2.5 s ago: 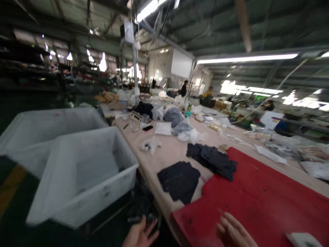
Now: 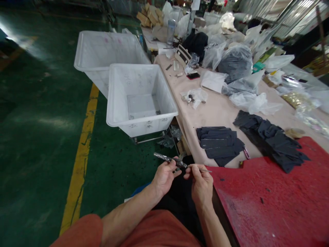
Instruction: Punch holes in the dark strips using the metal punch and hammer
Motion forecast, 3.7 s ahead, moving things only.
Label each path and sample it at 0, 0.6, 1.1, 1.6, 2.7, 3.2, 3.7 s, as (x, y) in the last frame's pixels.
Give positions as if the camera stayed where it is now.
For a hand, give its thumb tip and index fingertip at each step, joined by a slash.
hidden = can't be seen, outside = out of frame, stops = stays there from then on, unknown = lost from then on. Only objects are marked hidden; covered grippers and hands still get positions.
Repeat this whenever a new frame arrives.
metal punch: (171, 161) (171, 162) (179, 161) (189, 159) (174, 163) (230, 187) (319, 226)
thin metal rod: (200, 169) (196, 171) hidden hidden (192, 169) (238, 199) outside

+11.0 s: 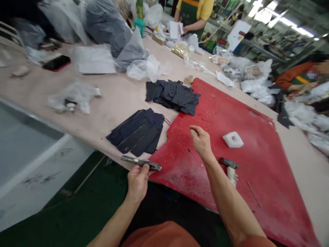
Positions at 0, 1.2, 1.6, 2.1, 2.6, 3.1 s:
metal punch: (141, 163) (70, 186) (57, 185) (74, 178) (92, 173) (108, 166)
dark fabric strip: (155, 136) (155, 136) (155, 136) (155, 136) (149, 138) (153, 153)
left hand: (150, 163)/(149, 163) (92, 177)/(87, 180) (79, 176)/(75, 178) (88, 172)/(86, 173) (104, 171)/(103, 170) (112, 163)/(111, 165)

